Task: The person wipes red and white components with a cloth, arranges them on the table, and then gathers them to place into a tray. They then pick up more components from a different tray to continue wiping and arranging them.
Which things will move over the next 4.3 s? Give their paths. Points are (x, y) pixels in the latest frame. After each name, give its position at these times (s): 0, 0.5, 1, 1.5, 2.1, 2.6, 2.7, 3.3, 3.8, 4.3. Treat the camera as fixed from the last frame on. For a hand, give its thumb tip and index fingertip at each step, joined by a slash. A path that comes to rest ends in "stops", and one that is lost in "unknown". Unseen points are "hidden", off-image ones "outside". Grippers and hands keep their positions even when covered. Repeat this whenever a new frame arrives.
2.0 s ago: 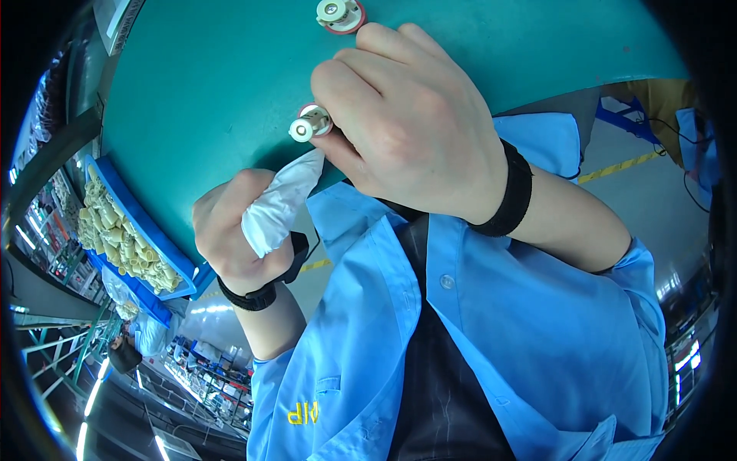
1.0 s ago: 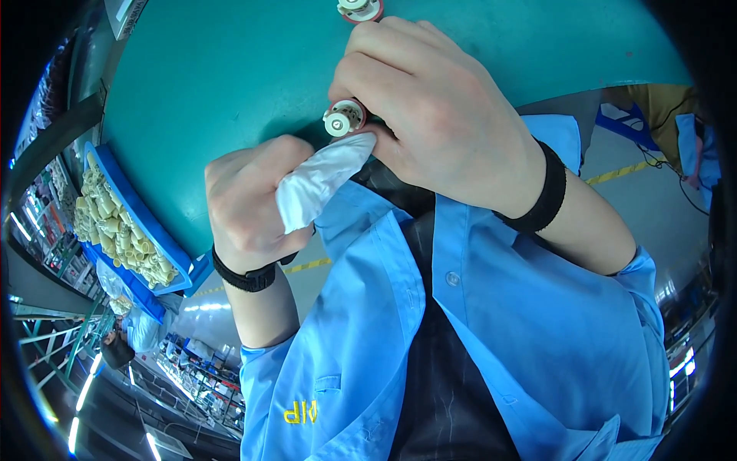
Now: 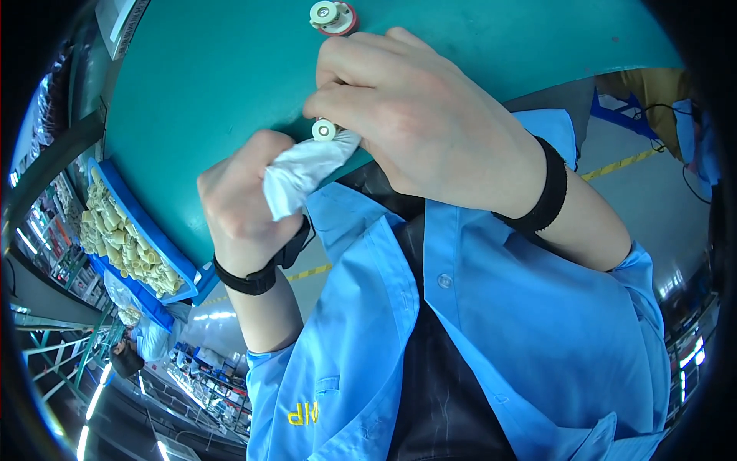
white wiping cloth: (304, 172) (298, 171) (248, 196) (242, 101) (285, 101) (296, 123) (286, 178) (334, 128) (321, 141) (298, 135)
red and white component: (326, 129) (331, 125) (512, 47) outside outside stops
red and white component: (333, 18) (333, 18) (333, 18) (333, 18) (356, 65) (356, 75) (355, 78) stops
left hand: (298, 179)/(310, 159) (291, 174)/(294, 151) (260, 181)/(256, 159) (299, 68)/(262, 54) (339, 71)/(331, 53) (320, 115)/(315, 99) (302, 145)/(293, 133) (318, 143)/(318, 133) (291, 154)/(316, 125) (286, 149)/(299, 126)
right hand: (352, 127)/(336, 117) (354, 124)/(332, 115) (500, 65)/(497, 33) (550, 6)/outside (494, 71)/(487, 10) (390, 87)/(371, 54) (387, 86)/(372, 59) (382, 76)/(374, 63) (381, 81)/(370, 64) (385, 80)/(366, 61)

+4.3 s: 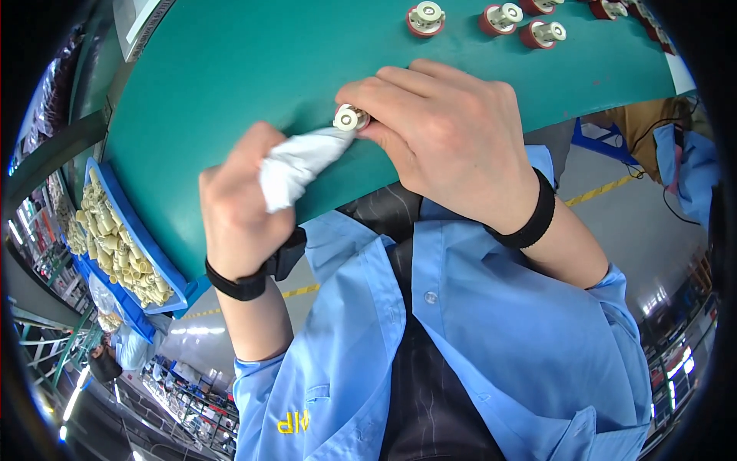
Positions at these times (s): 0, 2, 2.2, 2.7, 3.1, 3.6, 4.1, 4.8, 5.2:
white wiping cloth: (299, 165) (302, 153) (297, 172) (307, 153) (308, 156) (306, 169) (319, 160) (293, 164) (304, 169)
left hand: (287, 177)/(301, 157) (287, 165)/(301, 151) (283, 163)/(297, 150) (289, 162)/(299, 152) (291, 164)/(310, 149) (297, 178)/(318, 154) (306, 174)/(329, 155) (288, 170)/(301, 158) (305, 180)/(310, 157)
right hand: (381, 121)/(366, 104) (374, 123)/(366, 110) (378, 120)/(366, 111) (379, 121)/(368, 108) (375, 122)/(367, 108) (375, 124)/(366, 109) (389, 122)/(370, 107) (369, 129)/(375, 118) (367, 121)/(376, 114)

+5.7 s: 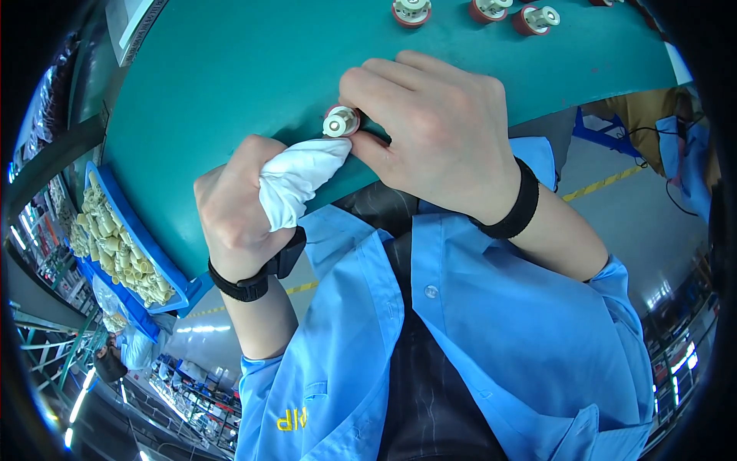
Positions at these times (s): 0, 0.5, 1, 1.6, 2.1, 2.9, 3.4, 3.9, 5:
white wiping cloth: (298, 179) (276, 154) (280, 173) (286, 155) (289, 156) (310, 201) (320, 188) (318, 183) (225, 188)
red and white component: (340, 122) (344, 120) (344, 121) (343, 117) (347, 116) (344, 121) (337, 125) (334, 124) (592, 56)
left hand: (307, 188)/(307, 159) (283, 160)/(288, 141) (285, 167)/(285, 148) (289, 163)/(285, 143) (288, 164)/(282, 148) (314, 206)/(301, 177) (318, 198)/(315, 174) (288, 189)/(316, 162) (246, 177)/(233, 156)
right hand: (362, 119)/(369, 107) (361, 122)/(368, 109) (360, 123)/(368, 109) (367, 116)/(362, 107) (364, 120)/(361, 107) (360, 135)/(356, 107) (355, 130)/(351, 114) (353, 125)/(348, 112) (577, 63)/(596, 46)

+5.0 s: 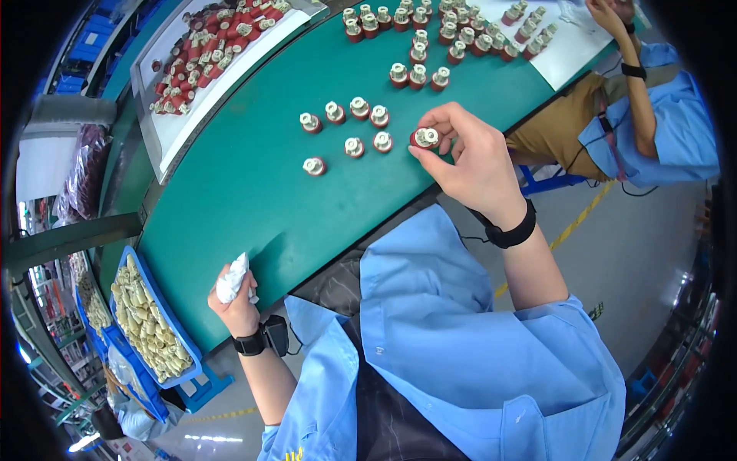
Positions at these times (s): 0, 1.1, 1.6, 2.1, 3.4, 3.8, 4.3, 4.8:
white wiping cloth: (233, 279) (243, 287) (260, 294) (262, 288) (261, 284) stops
bunch of red and white components: (350, 130) (350, 130) (350, 130) (350, 130) (350, 130) (356, 120) (352, 125) (331, 134)
left hand: (246, 272)/(237, 258) (253, 279)/(250, 273) (266, 286)/(262, 281) (266, 287)/(268, 274) (265, 285)/(266, 269) (266, 285)/(268, 268) (269, 280)/(269, 271) (267, 283)/(269, 274)
right hand: (418, 149)/(423, 130) (335, 166)/(306, 98) (295, 189)/(269, 124) (292, 197)/(264, 148) (362, 144)/(335, 109) (355, 135)/(338, 105) (354, 146)/(328, 108) (328, 154)/(300, 125)

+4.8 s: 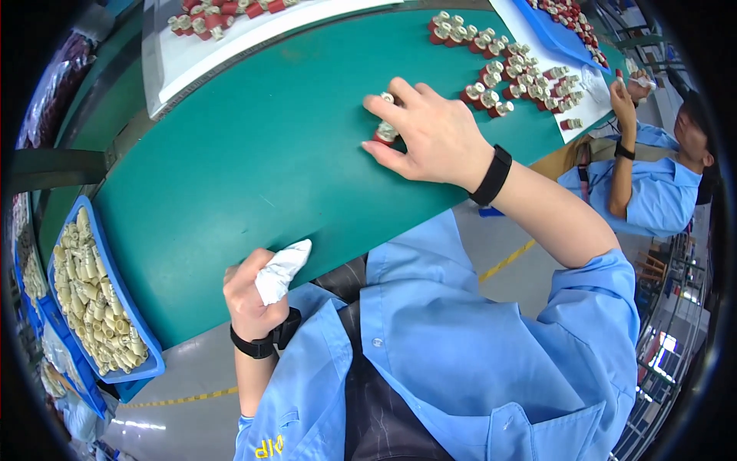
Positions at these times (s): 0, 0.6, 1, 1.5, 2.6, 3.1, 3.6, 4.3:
white wiping cloth: (281, 272) (284, 238) (180, 104) (189, 105) (206, 95) (203, 103) (190, 104) (179, 109)
bunch of red and white components: (394, 124) (411, 99) (355, 54) (294, 66) hidden hidden hidden hidden
left hand: (279, 272)/(288, 262) (280, 250)/(287, 245) (203, 116)/(210, 114) (202, 102)/(207, 100) (219, 98)/(220, 101) (218, 103)/(220, 102) (202, 108)/(207, 105) (189, 106)/(194, 117)
right hand: (387, 143)/(374, 104) (377, 79)/(365, 72) outside/(289, 6) (268, 6)/(238, 38) outside (204, 67)/(201, 65) (466, 149)/(465, 135) (555, 139)/(549, 136)

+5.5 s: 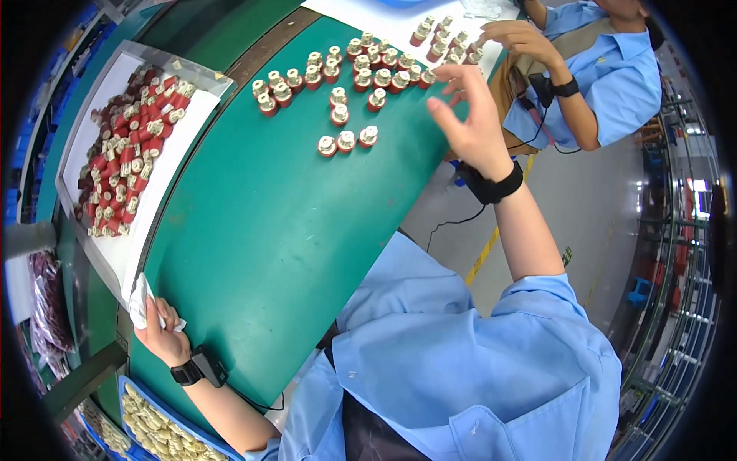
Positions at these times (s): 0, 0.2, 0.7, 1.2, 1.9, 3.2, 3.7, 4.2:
white wiping cloth: (140, 302) (142, 302) (148, 297) (152, 297) (158, 288) stops
bunch of red and white components: (344, 129) (344, 129) (340, 123) (341, 125) (327, 129) hidden hidden hidden
left hand: (146, 299)/(149, 295) (148, 297)/(150, 293) (155, 294)/(156, 289) (158, 294)/(161, 287) (164, 286)/(168, 282) (171, 287)/(174, 287) (170, 287)/(175, 293) (170, 288)/(174, 295)
right hand: (428, 107)/(432, 72) (352, 146)/(343, 91) (328, 142)/(326, 83) (327, 142)/(328, 94) (289, 146)/(308, 141) (256, 31)/(256, 25) (268, 108)/(260, 64) (268, 102)/(271, 59)

